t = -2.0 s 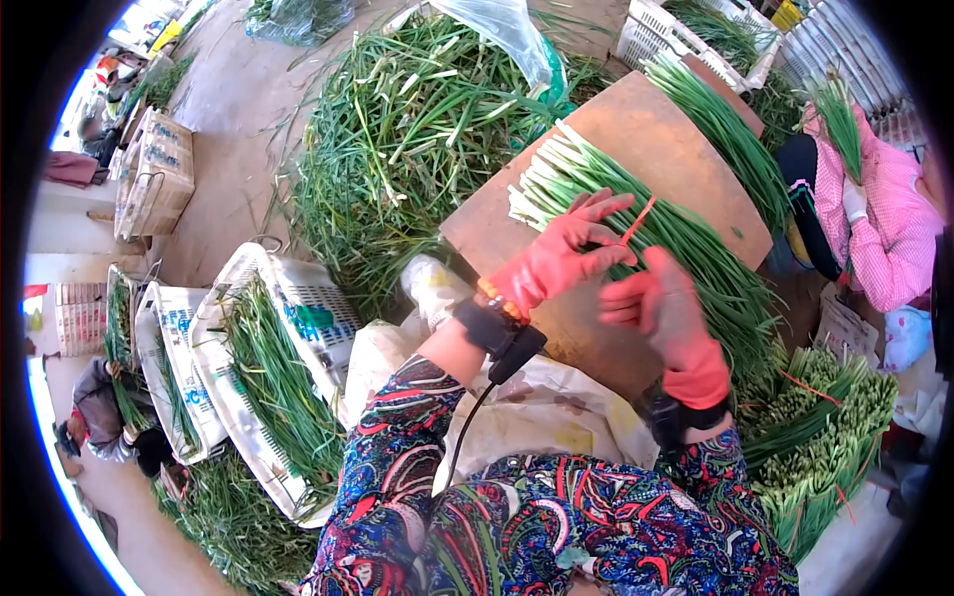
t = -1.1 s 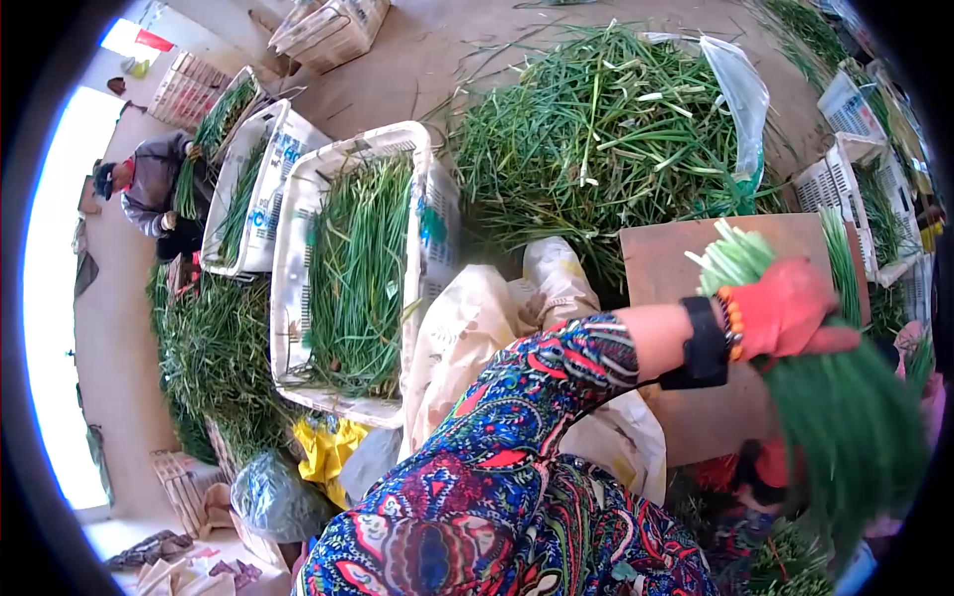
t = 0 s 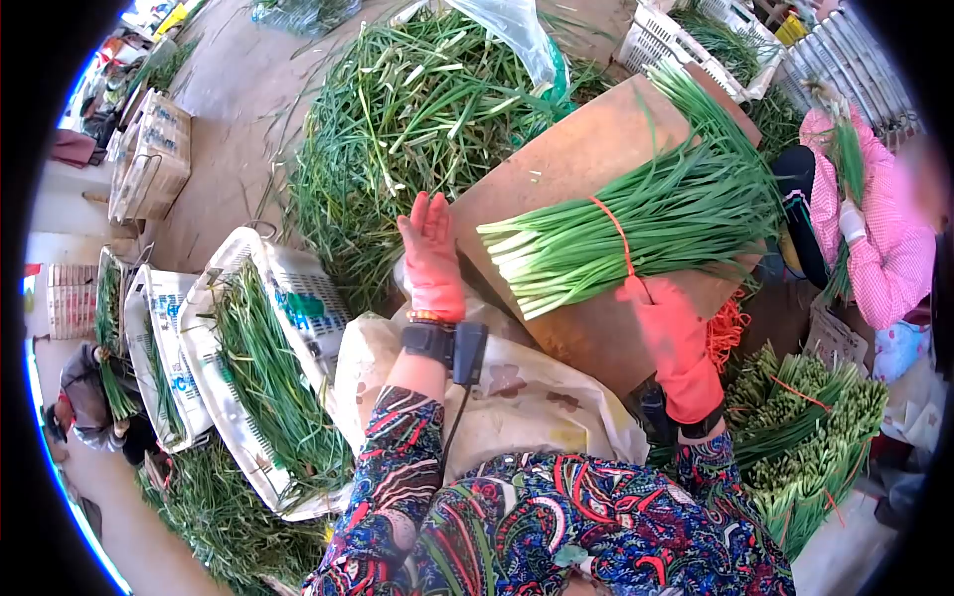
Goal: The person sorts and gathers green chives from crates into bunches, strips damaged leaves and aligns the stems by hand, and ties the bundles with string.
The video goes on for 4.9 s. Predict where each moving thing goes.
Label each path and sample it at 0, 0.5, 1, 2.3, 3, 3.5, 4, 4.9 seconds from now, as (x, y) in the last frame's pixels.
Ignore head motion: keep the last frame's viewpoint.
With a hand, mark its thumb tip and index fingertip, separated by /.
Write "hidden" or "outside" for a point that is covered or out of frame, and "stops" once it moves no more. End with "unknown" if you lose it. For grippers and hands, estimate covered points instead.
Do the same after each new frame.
large bundle of green chives: (626, 232) (640, 224) (648, 191) (646, 197) (663, 230) (458, 207) (305, 375) (314, 557)
red tying string: (619, 232) (623, 221) (609, 203) (601, 252) (602, 242) (470, 313) (420, 428) (315, 538)
left hand: (395, 220)/(424, 195) (604, 293)/(606, 205) (625, 240)/(596, 207) (611, 228)/(614, 159) (615, 275)/(597, 244) (409, 269)/(473, 262) (325, 451)/(342, 396) (307, 585)/(298, 555)
right hand: (631, 289)/(629, 296) (672, 235)/(653, 260) (641, 189)/(641, 231) (612, 300)/(605, 321) (650, 263)/(628, 251) (555, 299)/(544, 265) (199, 331)/(214, 305) (304, 560)/(284, 542)

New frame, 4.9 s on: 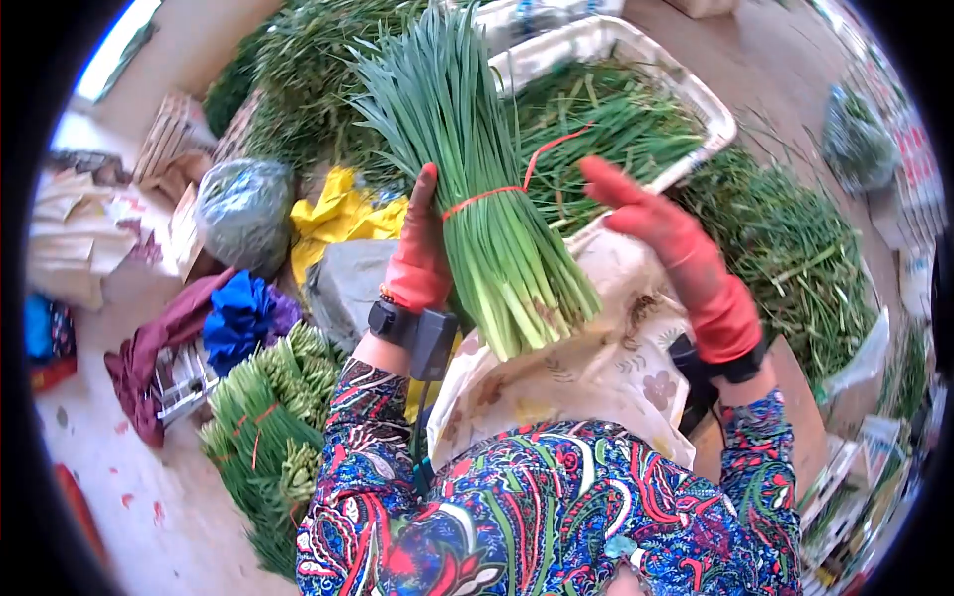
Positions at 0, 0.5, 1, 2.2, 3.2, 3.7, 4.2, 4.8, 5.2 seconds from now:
large bundle of green chives: (470, 186) (309, 240) (212, 336) (240, 493) hidden hidden hidden hidden hidden
red tying string: (495, 191) (327, 236) (213, 326) (238, 486) hidden hidden hidden hidden hidden
red tying string: hidden hidden hidden hidden hidden hidden outside (865, 530) (773, 421)
left hand: (425, 169)/(479, 162) (270, 248)/(300, 220) (176, 358)/(189, 324) (234, 298)/(194, 292) (796, 189)/(807, 170) (758, 183)/(768, 164) (682, 143)/(685, 125) (647, 134)/(649, 115) (673, 170)/(683, 149)
right hand: (624, 220)/(594, 168) (484, 348)/(479, 344) (486, 326)/(493, 322) (718, 218)/(705, 208) (687, 561)/(672, 564) (667, 566)/(658, 568) outside unknown

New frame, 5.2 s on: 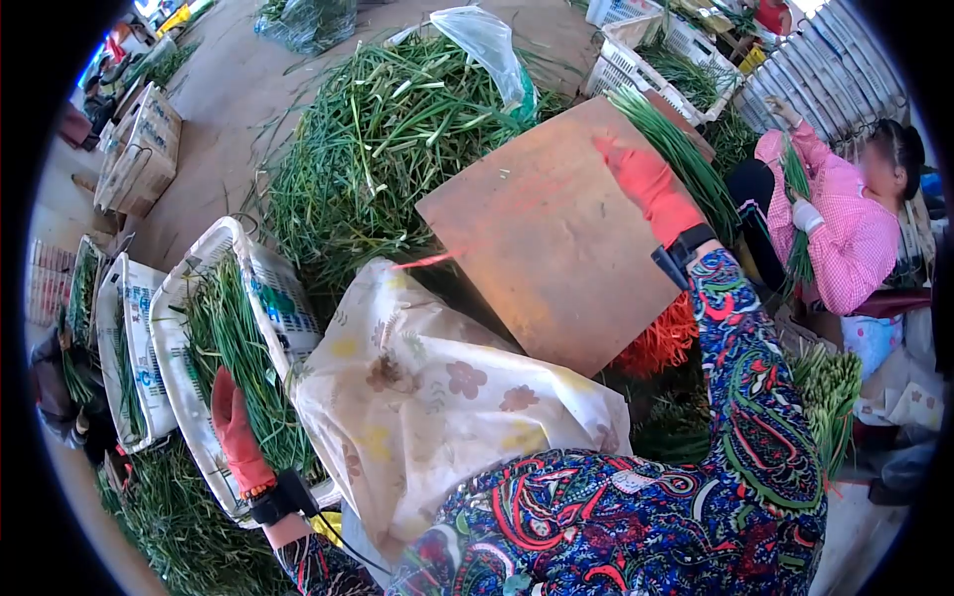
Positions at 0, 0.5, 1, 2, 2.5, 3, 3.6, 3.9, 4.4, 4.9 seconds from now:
red tying string: (507, 241) (522, 251) hidden hidden hidden hidden (558, 231) stops
small bunch of green chives: hidden hidden hidden (209, 338) (228, 299) (197, 342) (240, 324) (225, 274) (202, 474) (326, 453)
left hand: (235, 392)/(220, 371) (235, 400)/(221, 381) (239, 489)/(229, 479) (215, 346)/(212, 341) (233, 299)/(211, 302) (204, 337)/(193, 335) (245, 350)/(219, 325) (287, 411)/(277, 392) (187, 469)/(170, 442) (311, 483)/(359, 441)
right hand: (605, 161)/(597, 140) (607, 199)/(601, 177) (280, 348)/(287, 348) (245, 276)/(243, 284) (254, 275)/(253, 284) (226, 295)/(225, 274) (233, 279)/(236, 266) (171, 204)/(173, 178) (162, 415)/(146, 390) (292, 263)/(274, 266)

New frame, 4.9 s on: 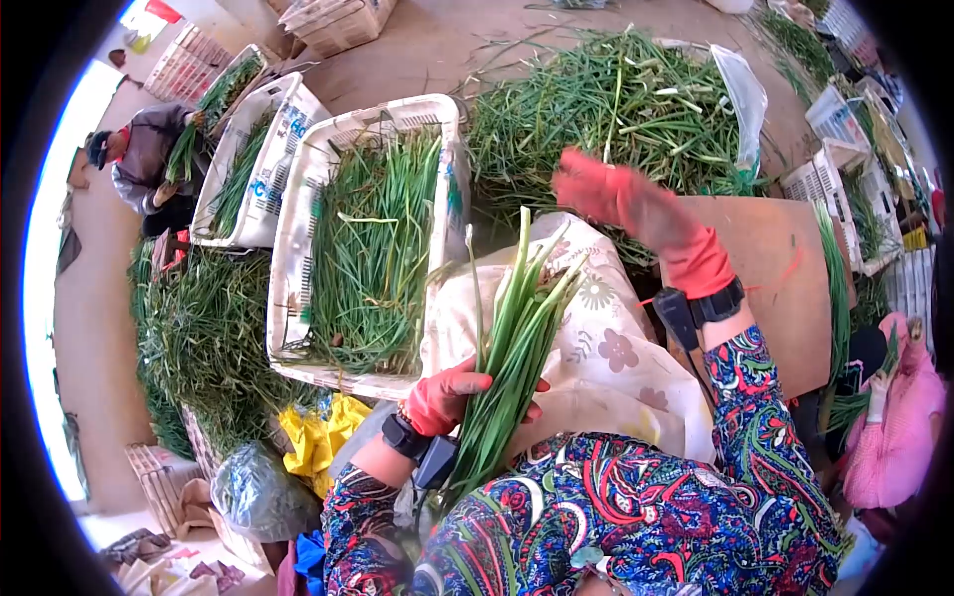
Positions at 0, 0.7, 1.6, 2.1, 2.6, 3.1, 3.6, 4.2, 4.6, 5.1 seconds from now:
small bunch of green chives: (507, 358) (468, 337) (518, 350) (512, 372) (469, 373) (473, 375) (489, 374) (493, 388) (493, 401) (511, 395)
left hand: (486, 379)/(535, 363) (481, 327)/(493, 313) (487, 378)/(534, 361) (499, 406)/(532, 394) (446, 392)/(501, 379) (451, 400)/(501, 377) (487, 428)/(514, 399) (458, 395)/(511, 378) (466, 390)/(504, 375) (501, 418)/(535, 394)
right hand: (610, 184)/(564, 171) (549, 234)/(530, 224) (523, 206)/(487, 204) (546, 126)/(522, 137) (500, 261)/(512, 285) (499, 312)/(492, 312) (521, 230)/(506, 229) (480, 242)/(462, 213) (486, 351)/(452, 359) (462, 303)/(449, 317)

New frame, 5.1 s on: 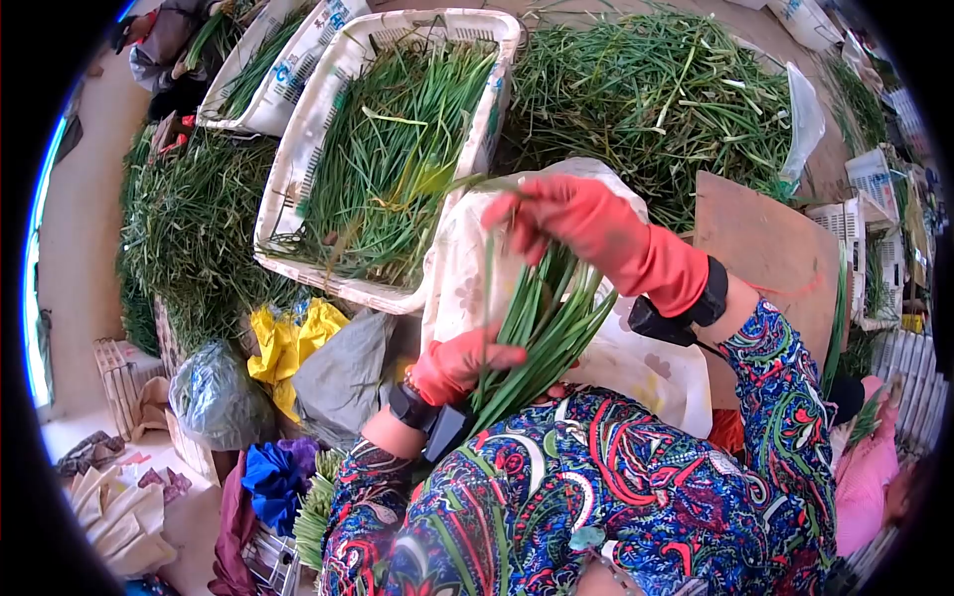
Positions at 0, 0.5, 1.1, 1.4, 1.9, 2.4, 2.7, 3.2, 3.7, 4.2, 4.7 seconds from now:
small bunch of green chives: (537, 331) (529, 319) (529, 318) (522, 320) (505, 318) (521, 319) (526, 319) (543, 315) (541, 305) (529, 295) (513, 310)
left hand: (524, 354)/(560, 336) (507, 339)/(538, 308) (507, 340)/(538, 313) (496, 335)/(528, 304) (473, 323)/(490, 321) (478, 328)/(487, 335) (498, 326)/(511, 310) (500, 331)/(520, 310) (499, 333)/(507, 322) (483, 302)/(503, 283) (471, 307)/(500, 288)
right hand: (520, 205)/(496, 219) (608, 131)/(600, 100) (565, 219)/(563, 227) (695, 45)/(692, 34) (539, 254)/(531, 250) (511, 256)/(512, 254) (546, 245)/(554, 234) (646, 66)/(644, 62) (574, 96)/(554, 78) (574, 212)/(540, 217) (609, 184)/(578, 179)

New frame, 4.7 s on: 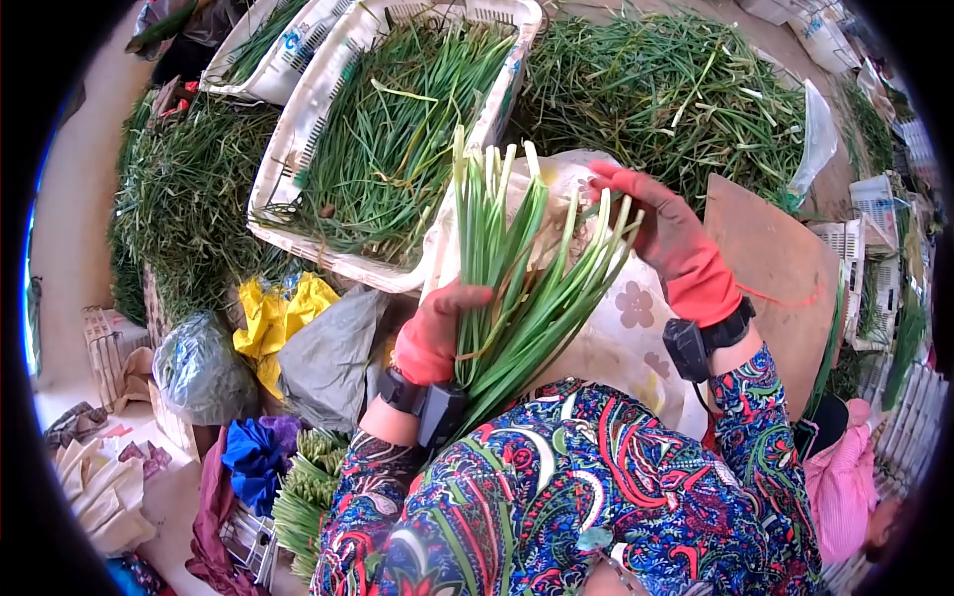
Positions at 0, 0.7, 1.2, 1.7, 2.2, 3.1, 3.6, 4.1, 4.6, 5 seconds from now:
small bunch of green chives: (522, 295) (493, 294) (486, 304) (478, 300) (498, 287) (536, 287) (816, 81) (769, 108) (588, 173) (579, 190)
left hand: (479, 288)/(509, 271) (463, 274)/(494, 263) (448, 268)/(491, 252) (455, 271)/(494, 258) (467, 282)/(494, 261) (514, 243)/(522, 238) (540, 166)/(547, 108) (543, 194)/(547, 147) (564, 198)/(622, 223) (548, 268)/(562, 242)
right hand: (634, 174)/(600, 165) (518, 306)/(512, 296) (686, 62)/(684, 28) (540, 347)/(518, 351) (604, 207)/(561, 206) (555, 183)/(526, 178) unknown

